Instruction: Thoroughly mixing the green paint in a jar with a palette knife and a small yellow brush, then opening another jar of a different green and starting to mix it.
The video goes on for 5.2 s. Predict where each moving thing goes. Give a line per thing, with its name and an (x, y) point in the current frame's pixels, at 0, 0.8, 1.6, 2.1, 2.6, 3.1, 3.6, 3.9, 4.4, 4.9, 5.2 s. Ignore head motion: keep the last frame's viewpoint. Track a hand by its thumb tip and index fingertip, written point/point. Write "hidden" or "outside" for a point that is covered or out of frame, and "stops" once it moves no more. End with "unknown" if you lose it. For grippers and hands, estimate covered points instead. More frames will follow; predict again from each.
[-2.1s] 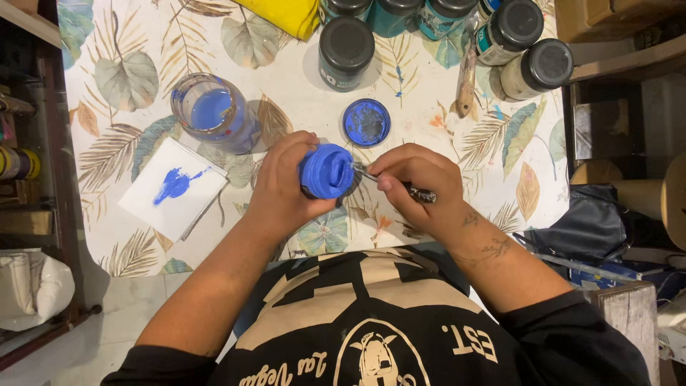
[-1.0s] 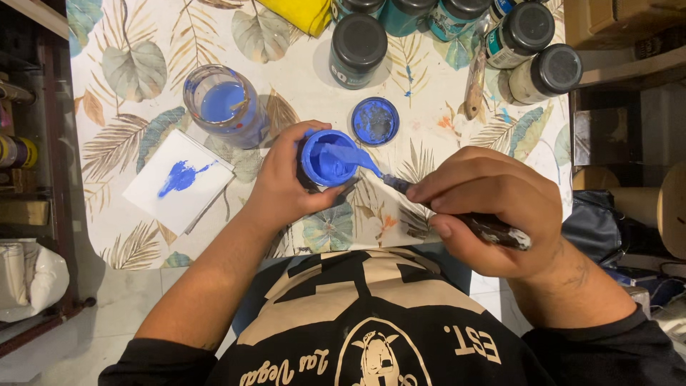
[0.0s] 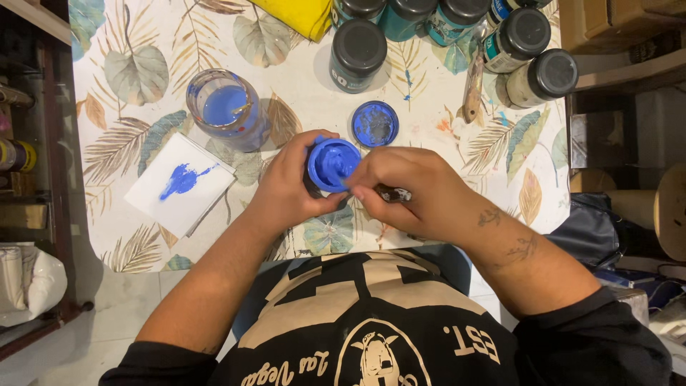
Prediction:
palette knife with dark handle: (384, 190) (385, 169) (386, 167) (387, 169) (401, 188) (410, 202) (430, 166) (417, 152) (431, 154) (462, 160) (415, 202)
right hand: (351, 187)/(364, 199) (351, 163)/(368, 171) (351, 168)/(369, 180) (352, 167)/(370, 175) (392, 194)/(399, 196) (403, 209)/(408, 215) (450, 153)/(446, 158) (418, 126)/(434, 128) (452, 119)/(465, 125) (492, 155)/(496, 149) (401, 213)/(414, 213)

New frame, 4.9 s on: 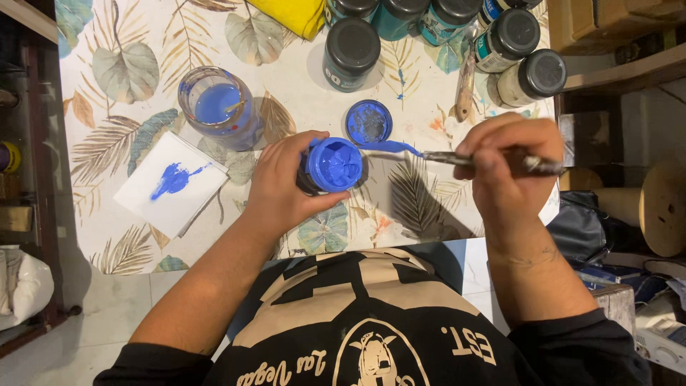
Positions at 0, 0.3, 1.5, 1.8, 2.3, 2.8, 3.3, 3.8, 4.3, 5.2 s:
palette knife with dark handle: (456, 158) (409, 200) (398, 192) (401, 179) (395, 193) (393, 190) (392, 186) (400, 169) (385, 172) (390, 201)
left hand: (348, 196)/(321, 138) (352, 194)/(324, 140) (349, 186)/(329, 142) (346, 186)/(325, 141) (339, 184)/(312, 132) (344, 188)/(322, 137) stops
right hand: (485, 153)/(488, 147) (396, 211)/(408, 211) (371, 185)/(383, 199) (379, 170)/(382, 182) (382, 205)/(388, 205) (370, 195)/(375, 190) (365, 192)/(377, 195) (371, 177)/(384, 180) (351, 174)/(366, 180) (357, 204)/(368, 208)

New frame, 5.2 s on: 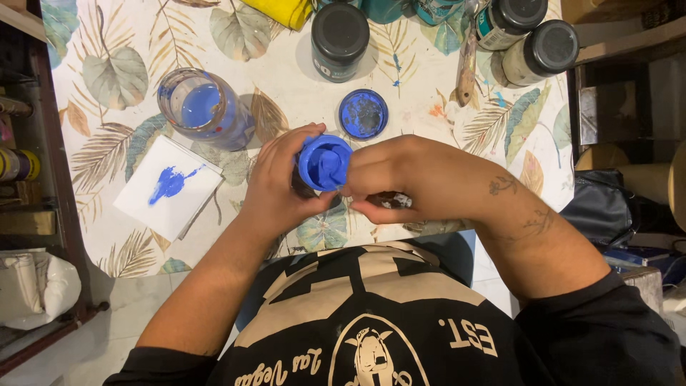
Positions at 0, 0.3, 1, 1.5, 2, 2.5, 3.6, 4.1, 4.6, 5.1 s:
palette knife with dark handle: (381, 197) (385, 178) (384, 173) (385, 170) (395, 172) (426, 167) (424, 121) (423, 137) (401, 170) (440, 153)
left hand: (339, 184)/(317, 137) (337, 181)/(314, 133) (340, 182)/(314, 134) (334, 181)/(302, 129) (329, 179)/(299, 129) (328, 182)/(301, 129) (336, 186)/(309, 134) (329, 184)/(303, 131) (324, 197)/(308, 139) (326, 192)/(306, 134)
right hand: (346, 202)/(358, 206) (353, 176)/(372, 186) (346, 158)/(372, 177) (358, 178)/(367, 171) (389, 184)/(396, 184) (433, 183)/(444, 182) (463, 73)/(473, 82) (458, 132)/(462, 119) (417, 180)/(425, 170) (478, 142)/(477, 145)

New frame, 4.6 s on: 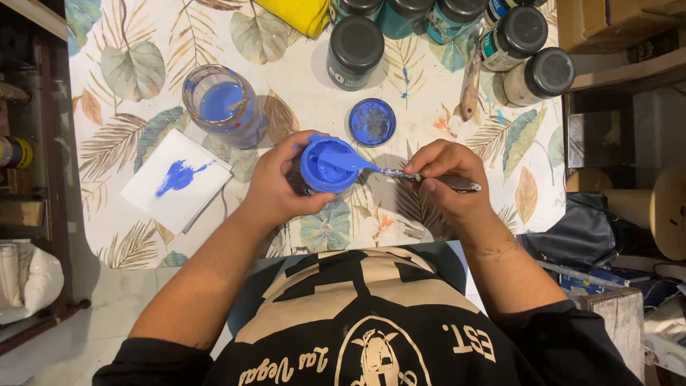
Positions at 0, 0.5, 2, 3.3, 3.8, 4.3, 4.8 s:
blue paint jar: (326, 166) (325, 162) (320, 160) (325, 165) (312, 154) (311, 150) (320, 153)
palette knife with dark handle: (407, 175) (446, 161) (448, 166) (454, 140) (441, 137) (419, 157) (421, 54)
left hand: (331, 198)/(320, 141) (333, 192)/(318, 136) (330, 189)/(311, 132) (341, 194)/(310, 129) (325, 187)/(289, 121) (326, 179)/(288, 119) (336, 182)/(299, 110)
right hand: (423, 185)/(431, 177) (483, 152)/(481, 155) (477, 172)/(487, 166) (507, 108)/(501, 117) (489, 109)/(476, 120) (439, 165)/(451, 159) (468, 18)/(482, 8)

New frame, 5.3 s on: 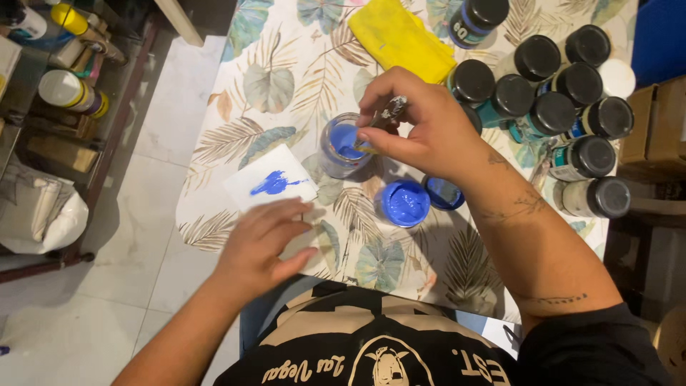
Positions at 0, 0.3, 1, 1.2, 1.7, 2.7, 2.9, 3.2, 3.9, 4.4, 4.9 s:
blue paint jar: (404, 204) (404, 204) (404, 204) (404, 204) (404, 204) (405, 225) (407, 226) (410, 220) (414, 220) (417, 220) (439, 227)
black jar lid with blue paint inside: (445, 193) (445, 193) (445, 193) (445, 193) (447, 188) (437, 230) (444, 234) (445, 228) (446, 224) (447, 225) (460, 226)
palette knife with dark handle: (384, 118) (372, 115) (370, 110) stops
left hand: (314, 251)/(309, 228) (266, 225)/(248, 212) (263, 213)/(261, 211) (261, 214)/(264, 208) (343, 247)/(334, 209) (408, 252)/(411, 201) (400, 246)/(410, 202) (393, 185)/(413, 194) (381, 187)/(398, 193) (400, 185)/(417, 192) (436, 232)/(435, 200)
right hand: (361, 133)/(367, 106) (383, 105)/(394, 77) (488, 156)/(496, 149) (479, 178)/(484, 175) (434, 213)/(457, 167) (431, 250)/(424, 208) (436, 256)/(430, 210) (431, 251)/(431, 202) (424, 249)/(441, 192) (412, 257)/(441, 186) (462, 216)/(440, 207)

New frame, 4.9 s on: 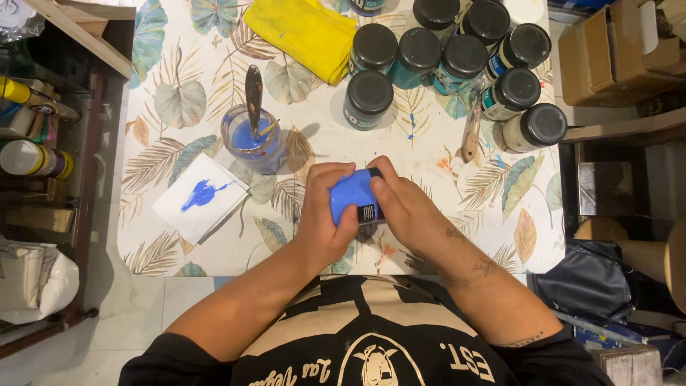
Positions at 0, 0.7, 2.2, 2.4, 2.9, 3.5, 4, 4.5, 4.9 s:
blue paint jar: (353, 199) (374, 201) (417, 63) outside outside outside stops
black jar lid with blue paint inside: (377, 193) (394, 194) (442, 49) outside outside stops
gray-green paint jar with black lid: (368, 99) (368, 99) (368, 99) (368, 99) (368, 99) (368, 99) (378, 118) (357, 132) (375, 129)
left hand: (352, 205)/(350, 174) (380, 220)/(373, 182) (349, 131)/(364, 124) (350, 144)/(363, 144) (334, 144)/(350, 146) (343, 149)/(356, 166) (360, 160)/(354, 165) (314, 194)/(314, 212) (198, 195)/(203, 194)
right hand: (379, 183)/(368, 180) (402, 176)/(379, 187) (419, 68)/(445, 16) outside outside (385, 96)/(392, 66) (368, 138)/(380, 92) (338, 138)/(338, 105) (276, 123)/(273, 102)

